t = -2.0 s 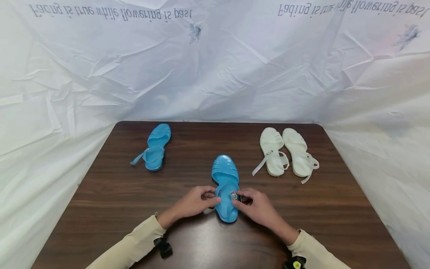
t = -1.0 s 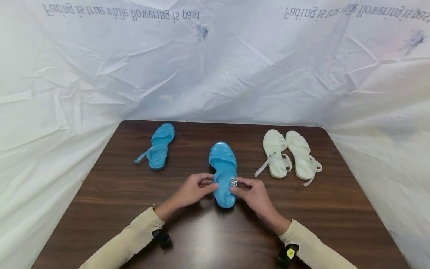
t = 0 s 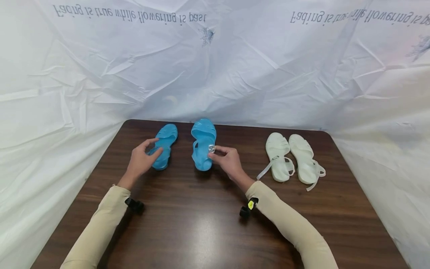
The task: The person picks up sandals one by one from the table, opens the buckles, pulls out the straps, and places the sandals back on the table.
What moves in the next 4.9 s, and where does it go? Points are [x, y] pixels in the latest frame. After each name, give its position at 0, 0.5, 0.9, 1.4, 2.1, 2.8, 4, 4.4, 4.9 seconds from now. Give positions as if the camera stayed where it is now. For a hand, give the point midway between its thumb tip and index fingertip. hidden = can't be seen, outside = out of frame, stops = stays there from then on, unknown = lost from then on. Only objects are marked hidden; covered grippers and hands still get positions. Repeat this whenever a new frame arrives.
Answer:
blue jelly sandal: [204, 144] [194, 143] [188, 147] stops
blue jelly sandal: [163, 146] [163, 146] [163, 146] [163, 146] [163, 146] [161, 144] [199, 151] [211, 161] [223, 179]
left hand: [160, 145] [156, 149] [154, 148] [154, 149] [153, 149] [149, 143] [189, 154] [202, 168] [216, 187]
right hand: [210, 151] [199, 149] [193, 152] [192, 153] [196, 152] [193, 151] [204, 157] [215, 171] [229, 191]

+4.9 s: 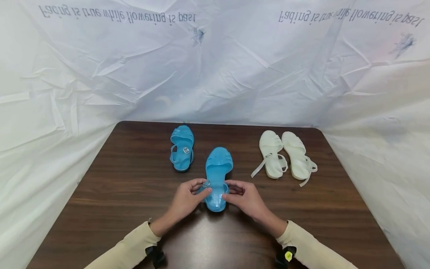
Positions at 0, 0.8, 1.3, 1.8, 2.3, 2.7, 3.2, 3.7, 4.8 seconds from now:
blue jelly sandal: [218, 179] [221, 193] stops
left hand: [211, 186] [216, 203] [213, 202] [210, 206] stops
right hand: [224, 190] [228, 205] [223, 193] [211, 201] [213, 204] stops

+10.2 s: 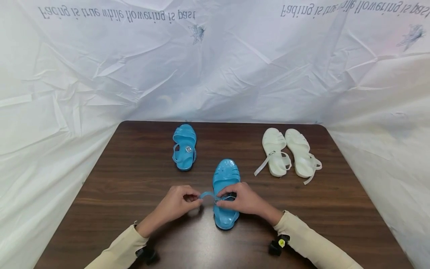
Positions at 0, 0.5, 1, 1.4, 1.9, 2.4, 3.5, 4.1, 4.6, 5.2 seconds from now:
left hand: [203, 202] [214, 197] [224, 204] [223, 205] [221, 205] stops
right hand: [218, 203] [224, 199] [225, 199] [223, 203] [230, 202] [223, 199] [225, 197] [222, 205] [230, 203] [239, 197]

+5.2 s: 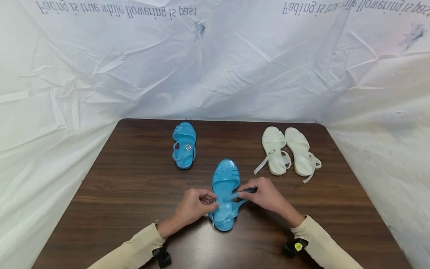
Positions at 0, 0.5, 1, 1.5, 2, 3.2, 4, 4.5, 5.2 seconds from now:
blue jelly sandal: [226, 194] [226, 195] [225, 195] [225, 194] [225, 194] [204, 171] [172, 148] [157, 142] [157, 147]
left hand: [219, 203] [218, 202] [218, 203] [219, 203] [219, 203] [195, 181] [160, 154] [146, 147] [147, 150]
right hand: [239, 195] [224, 182] [222, 183] [238, 198] [233, 204] [211, 183] [179, 153] [185, 144] [189, 148]

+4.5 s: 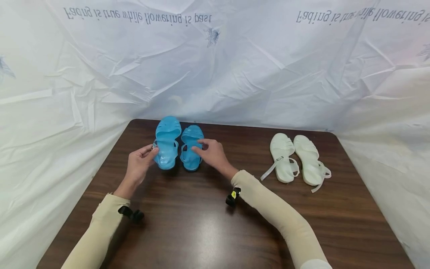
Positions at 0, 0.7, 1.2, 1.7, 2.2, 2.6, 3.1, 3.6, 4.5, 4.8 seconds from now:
left hand: [157, 147] [157, 150] [158, 149] [155, 147] [167, 142] [206, 146] [247, 150] [273, 157] [286, 162] [285, 162]
right hand: [194, 146] [197, 150] [197, 150] [198, 150] [211, 147] [242, 148] [287, 156] [297, 160] stops

